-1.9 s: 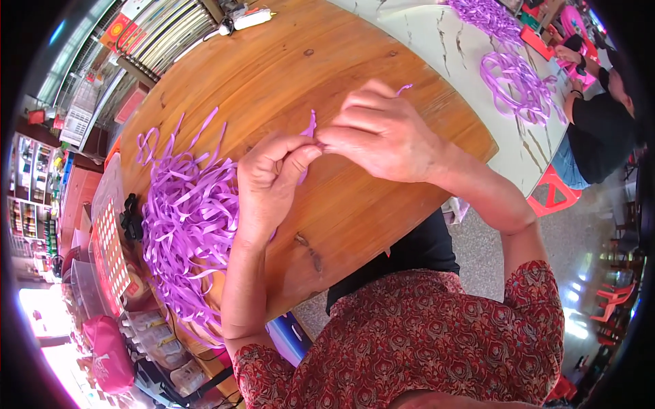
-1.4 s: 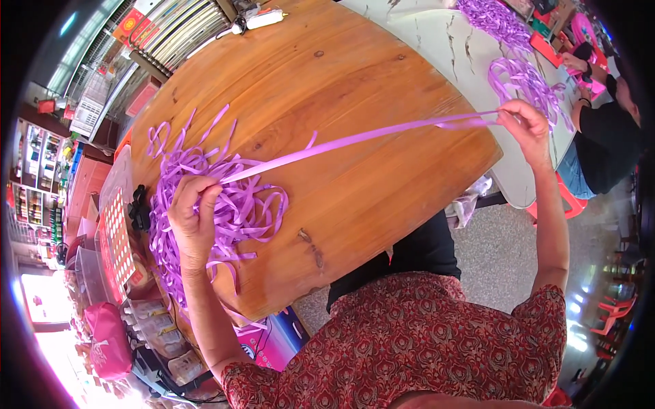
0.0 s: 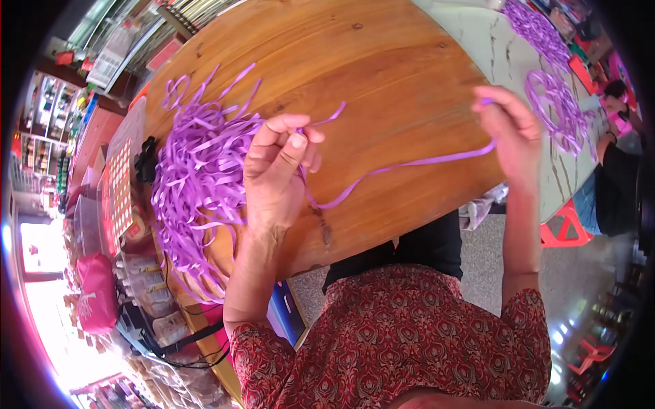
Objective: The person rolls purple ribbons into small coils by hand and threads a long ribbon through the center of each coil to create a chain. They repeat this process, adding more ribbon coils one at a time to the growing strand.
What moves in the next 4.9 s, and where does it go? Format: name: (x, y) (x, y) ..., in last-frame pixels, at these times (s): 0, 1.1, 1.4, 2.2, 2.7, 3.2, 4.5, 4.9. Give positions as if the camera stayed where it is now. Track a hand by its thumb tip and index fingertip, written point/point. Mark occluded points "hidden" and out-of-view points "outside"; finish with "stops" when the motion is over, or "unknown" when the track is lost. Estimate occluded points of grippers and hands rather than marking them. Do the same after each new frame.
purple ribbon with clasp: (374, 173) (377, 179) (366, 166) (364, 161) (367, 163) (387, 151) (403, 163) (409, 154)
left hand: (297, 133)/(299, 111) (360, 179)/(363, 135) (369, 177)/(369, 158) (360, 169)/(360, 152) (358, 166)/(367, 153) (375, 127)/(384, 104) (289, 103)/(279, 73) (392, 153)/(392, 133)
right hand: (490, 108)/(483, 88) (378, 192)/(373, 167) (380, 172)/(373, 152) (382, 170)/(381, 154) (391, 148)/(380, 131) (396, 130)/(398, 109) (512, 108)/(506, 97) (423, 159)/(425, 141)

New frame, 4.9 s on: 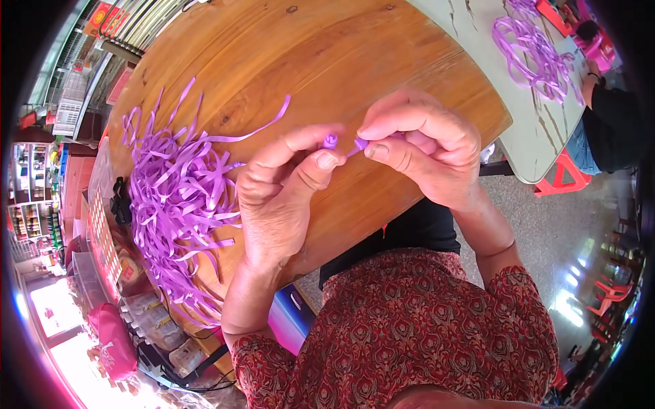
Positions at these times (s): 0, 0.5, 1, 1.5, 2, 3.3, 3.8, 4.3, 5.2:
purple ribbon with clasp: (353, 150) (346, 148) (350, 158) (350, 154) (353, 167) (359, 173) (361, 177) (366, 184) (313, 160)
left hand: (333, 154)/(329, 129) (336, 162)/(342, 145) (343, 160)/(349, 160) (353, 164)/(347, 154) (362, 178)/(347, 163) (361, 183)/(349, 175) (363, 186)/(353, 181) (364, 191)/(360, 189) (343, 188)/(346, 184)
right hand: (373, 152)/(368, 131) (363, 151)/(355, 138) (363, 168)/(355, 150) (361, 160)/(355, 140) (363, 171)/(353, 156) (371, 181)/(366, 160) (373, 185)/(368, 167) (376, 190)/(371, 173) (374, 197)/(358, 190)

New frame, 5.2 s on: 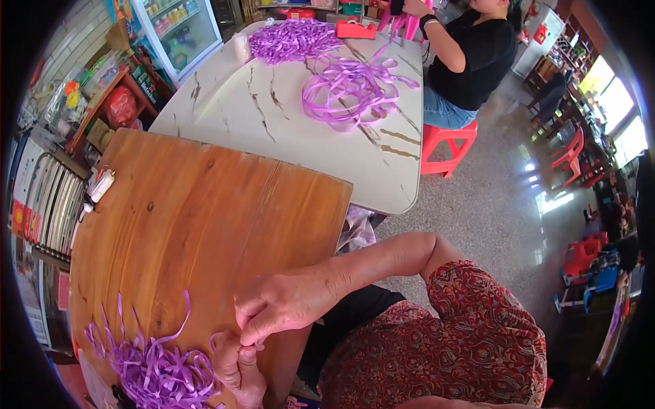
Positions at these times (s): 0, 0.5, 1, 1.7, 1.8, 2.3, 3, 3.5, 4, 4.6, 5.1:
purple ribbon with clasp: (217, 340) (214, 341) (262, 344) (236, 331) (231, 324) (276, 278) hidden hidden hidden hidden hidden
purple ribbon with clasp: (176, 334) (176, 334) (176, 334) (176, 334) (176, 334) (176, 334) (176, 334) (161, 346) (138, 315) (210, 230) (239, 186)
pile of purple ribbons: (159, 373) (159, 373) (159, 373) (159, 373) (159, 373) (159, 373) (159, 373) (159, 373) (159, 373) (159, 373) (165, 407)
left hand: (246, 345)/(254, 336) (252, 349)/(251, 349) (280, 354)/(259, 350) (246, 336)/(229, 324) (239, 332)/(215, 317) (182, 325)/(176, 314) (212, 319)/(210, 313) (280, 325)/(267, 330) (265, 316)/(257, 321) (229, 310)/(222, 308) (172, 306)/(150, 301)
right hand: (266, 342)/(252, 345) (268, 350)/(266, 334) (286, 352)/(267, 343) (244, 325)/(251, 327) (244, 319)/(252, 321) (276, 149)/(271, 154) (264, 185)/(257, 177) (187, 326)/(179, 319) (152, 249)/(152, 249) (288, 85)/(278, 80) (354, 51)/(342, 47)

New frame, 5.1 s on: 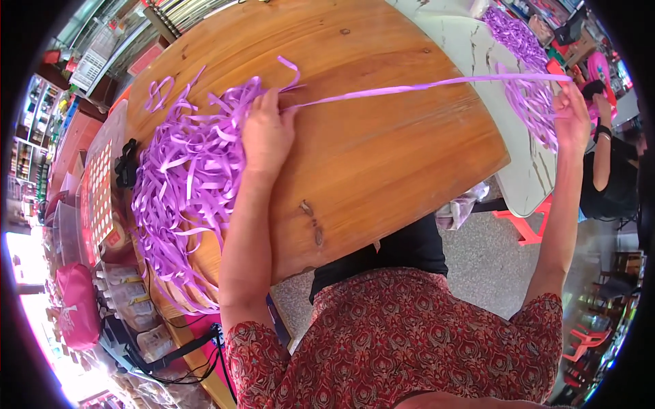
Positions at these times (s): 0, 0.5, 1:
purple ribbon with clasp: (430, 85) (451, 96) (487, 114)
pile of purple ribbons: (194, 174) (188, 162) (229, 164)
left hand: (291, 109)/(277, 87) (264, 125)/(257, 97) (436, 120)/(442, 113)
right hand: (571, 90)/(567, 80) (535, 86)/(530, 76) (476, 118)/(470, 103)

